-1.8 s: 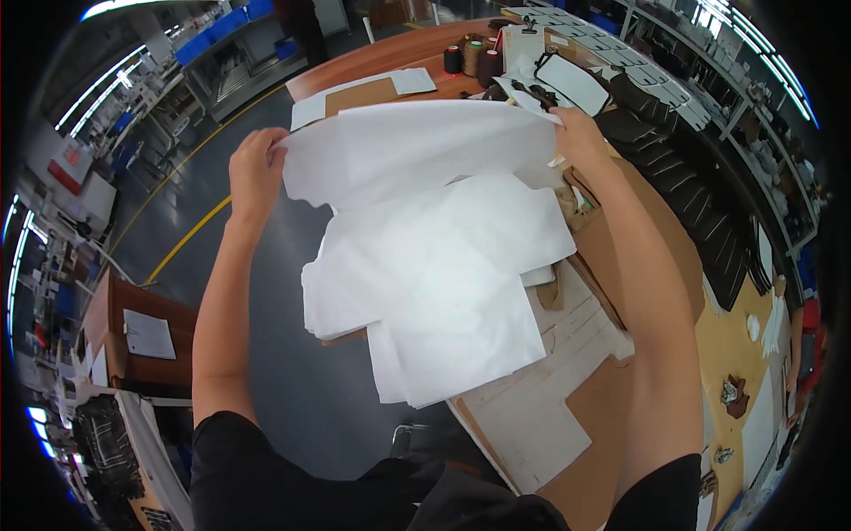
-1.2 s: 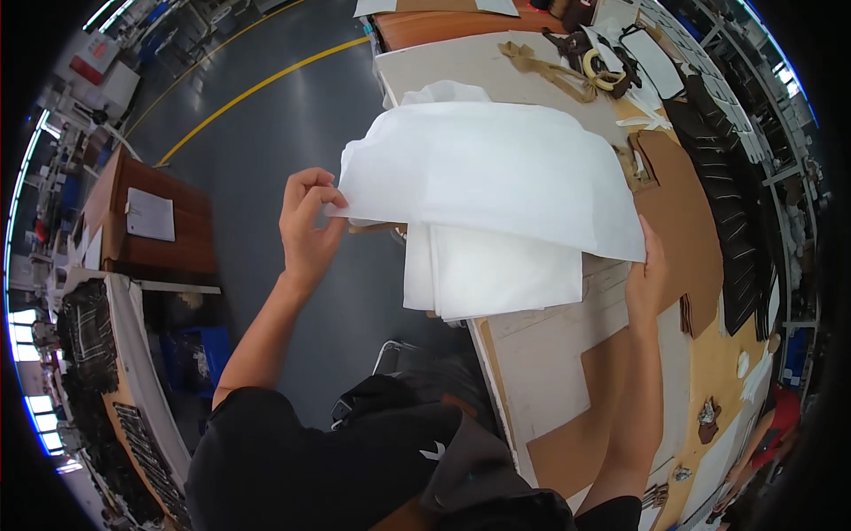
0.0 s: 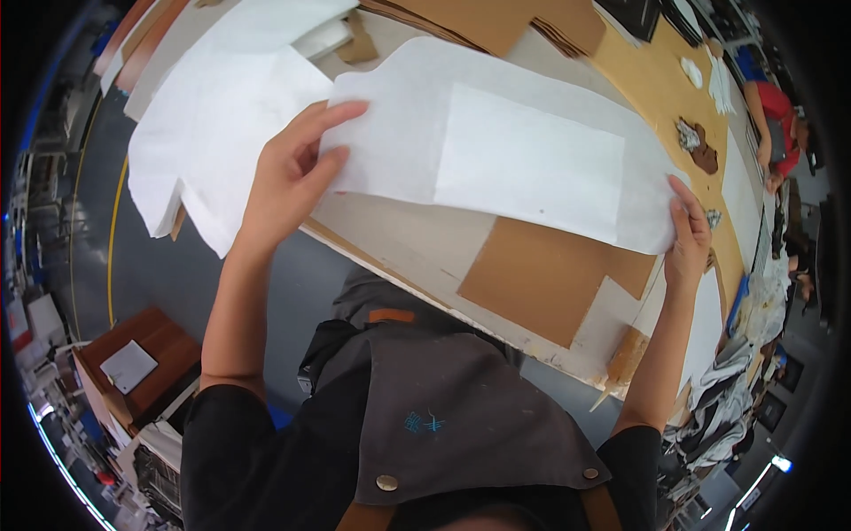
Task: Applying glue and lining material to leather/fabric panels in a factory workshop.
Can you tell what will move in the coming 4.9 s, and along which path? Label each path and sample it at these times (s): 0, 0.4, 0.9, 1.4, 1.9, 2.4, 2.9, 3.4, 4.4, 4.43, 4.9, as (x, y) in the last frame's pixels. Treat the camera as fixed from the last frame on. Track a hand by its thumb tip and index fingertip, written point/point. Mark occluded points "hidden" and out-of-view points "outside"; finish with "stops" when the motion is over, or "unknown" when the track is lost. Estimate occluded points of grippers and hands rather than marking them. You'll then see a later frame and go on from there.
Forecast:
white T-shaped lining sheet: (521, 153) (581, 195) (574, 196) (574, 195) (573, 198) (572, 197) (571, 197) (570, 195) stops
amber glue squeeze bottle: (625, 358) (625, 358) (625, 358) (625, 358) (625, 358) (625, 358) (625, 358) (625, 358) (625, 358) (625, 358) (645, 356)
left hand: (336, 152)/(360, 111) (483, 127)/(494, 114) (474, 126)/(486, 117) (476, 129)/(487, 120) (476, 129)/(485, 122) (452, 177)/(460, 136) (474, 190)/(473, 140) (559, 276)/(595, 245) (584, 286)/(615, 264) (589, 285)/(619, 263) (618, 275)/(639, 256)
right hand: (672, 201)/(669, 181) (679, 268)/(680, 251) (675, 268)/(677, 251) (674, 268)/(676, 252) (671, 268)/(672, 251) (670, 268)/(671, 251) (667, 268)/(668, 252) (648, 275)/(659, 247) (650, 308)/(677, 278) (646, 318)/(675, 289) (633, 364)/(658, 337)

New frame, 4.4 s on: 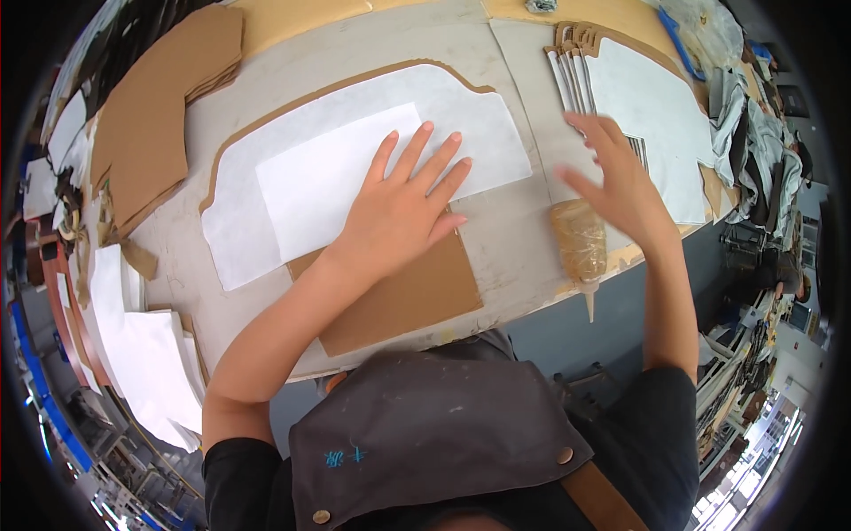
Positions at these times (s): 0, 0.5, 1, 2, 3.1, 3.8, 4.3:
white T-shaped lining sheet: (346, 175) (346, 175) (346, 175) (346, 175) (354, 175) (363, 206) (366, 200)
amber glue squeeze bottle: (578, 243) (610, 215) (625, 220) stops
left hand: (459, 220)/(467, 167) (492, 170)/(496, 126) (478, 168)/(485, 124) (276, 231)/(236, 197) (289, 172)/(286, 164) (340, 334)/(347, 321) (345, 359)/(343, 345)
right hand: (566, 181)/(567, 117) (608, 230)/(610, 178) (499, 227)/(506, 179) (480, 148)/(471, 105) (406, 132)/(390, 99) (495, 283)/(476, 275) (492, 306)/(481, 289)

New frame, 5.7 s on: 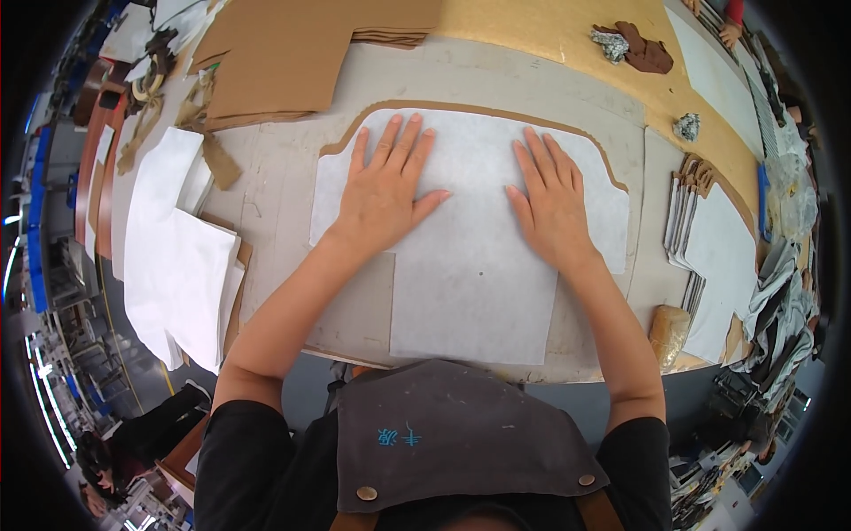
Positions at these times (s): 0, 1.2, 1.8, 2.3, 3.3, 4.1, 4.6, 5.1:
left hand: (442, 190)/(427, 134) (467, 177)/(465, 125) (412, 182)/(398, 135) (427, 171)/(418, 121) (569, 193)/(580, 153) (572, 185)/(587, 161) (562, 173)/(580, 150) (541, 162)/(549, 123)
right hand: (513, 189)/(521, 146) (506, 176)/(510, 138) (470, 177)/(472, 137) (471, 169)/(472, 130) (584, 231)/(605, 199) (598, 232)/(611, 201) (579, 196)/(590, 163) (565, 179)/(576, 144)

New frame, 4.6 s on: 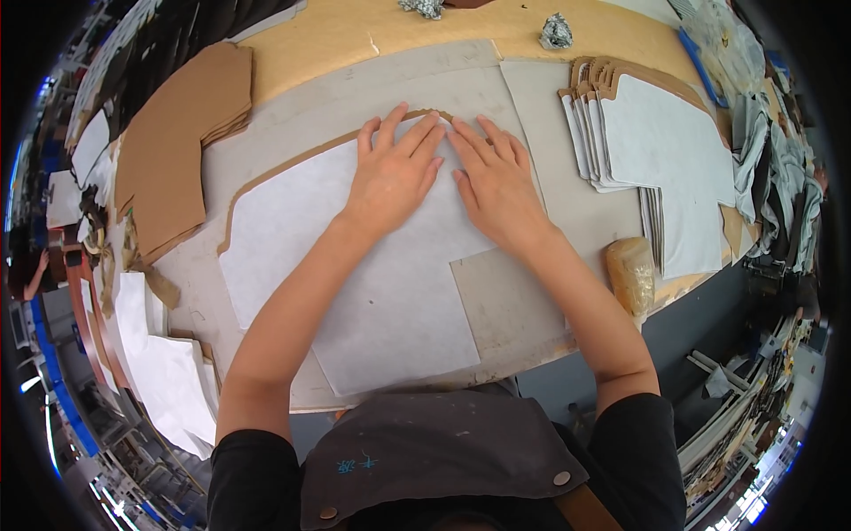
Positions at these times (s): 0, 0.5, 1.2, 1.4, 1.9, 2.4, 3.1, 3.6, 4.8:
crumpled grey wad: (555, 32) (555, 32) (555, 32) (555, 32) (555, 32) (575, 35) (200, 266) (326, 75) (333, 67)
left hand: (434, 160)/(441, 126) (410, 160)/(400, 118) (314, 224)/(286, 187) (316, 210)/(285, 177) (264, 249)/(231, 218) (256, 275)/(241, 253) (270, 274)/(255, 265) (267, 251)/(238, 226) (277, 219)/(264, 192)
right hand: (460, 173)/(455, 135) (439, 164)/(433, 123) (408, 161)/(394, 116) (366, 196)/(346, 157) (365, 190)/(348, 148) (561, 38)/(559, 23) (232, 234)/(217, 236) (351, 86)/(325, 71) (471, 156)/(472, 115)

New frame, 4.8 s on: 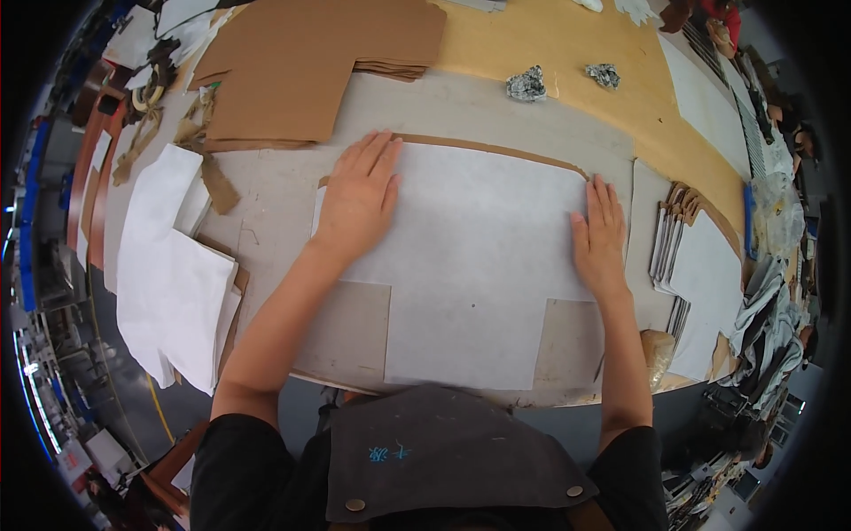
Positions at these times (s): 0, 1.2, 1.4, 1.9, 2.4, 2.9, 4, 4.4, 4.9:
amber glue squeeze bottle: (656, 357) (656, 357) (656, 357) (656, 357) (656, 357) (656, 357) (691, 172) (675, 165) (672, 162)
left hand: (394, 179)/(396, 147) (369, 167)/(382, 139) (378, 161)/(391, 133) (380, 157)/(383, 131) (382, 156)/(390, 130) (534, 192)/(553, 181) (546, 206)/(567, 198) (546, 214)/(562, 204) (544, 216)/(562, 204)
right hand: (579, 216)/(592, 184) (575, 224)/(592, 196) (576, 218)/(594, 191) (571, 201)/(580, 174) (569, 204)/(573, 179) (649, 307)/(680, 281) (671, 169)/(672, 154) (645, 164)/(662, 154) (634, 166)/(660, 143)

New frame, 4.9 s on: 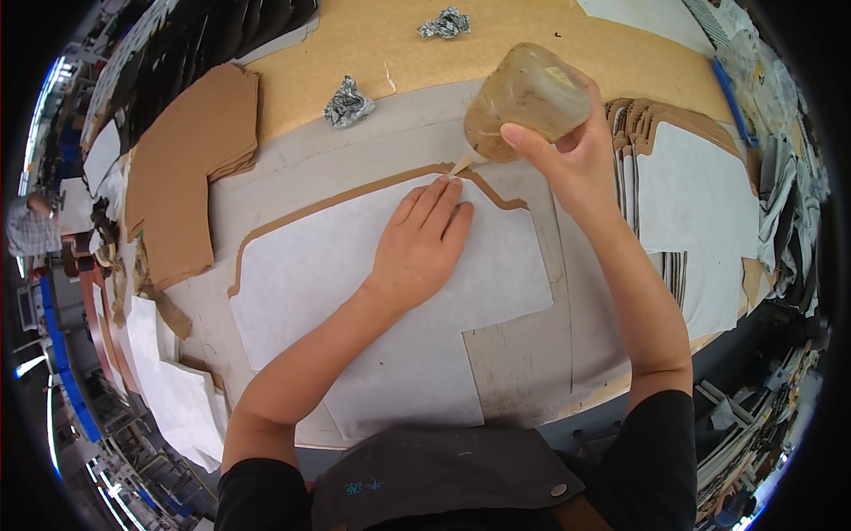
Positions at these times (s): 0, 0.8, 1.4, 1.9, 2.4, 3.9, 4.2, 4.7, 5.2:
white T-shaped lining sheet: (386, 303) (386, 303) (386, 303) (386, 303) (386, 298) (714, 228) (702, 209) stops
brown T-shaped leather panel: (386, 303) (386, 303) (386, 303) (386, 303) (386, 298) (713, 227) (701, 205) stops
amber glue squeeze bottle: (525, 104) (665, 147) (662, 264) (642, 318) (650, 327) (650, 327) (650, 327) (650, 327) (652, 318)
crumpled grey wad: (347, 104) (347, 104) (347, 104) (347, 104) (347, 104) (347, 104) (347, 104) (455, 53) (504, 37)
left hand: (448, 227)/(461, 206) (456, 216)/(461, 170) (499, 244)/(513, 206) (458, 199)/(469, 160) (459, 173)/(462, 154) (641, 171)/(619, 130) (568, 155)/(564, 134) (413, 103)/(386, 68) (214, 218)/(214, 220)
right hand: (501, 130)/(543, 70) (693, 151)/(667, 119) (677, 262)/(670, 229) (633, 321)/(666, 284) (521, 220)/(532, 180) (785, 242)/(784, 247) (756, 239)/(761, 234) (707, 247)/(713, 227) (652, 288)/(681, 259)

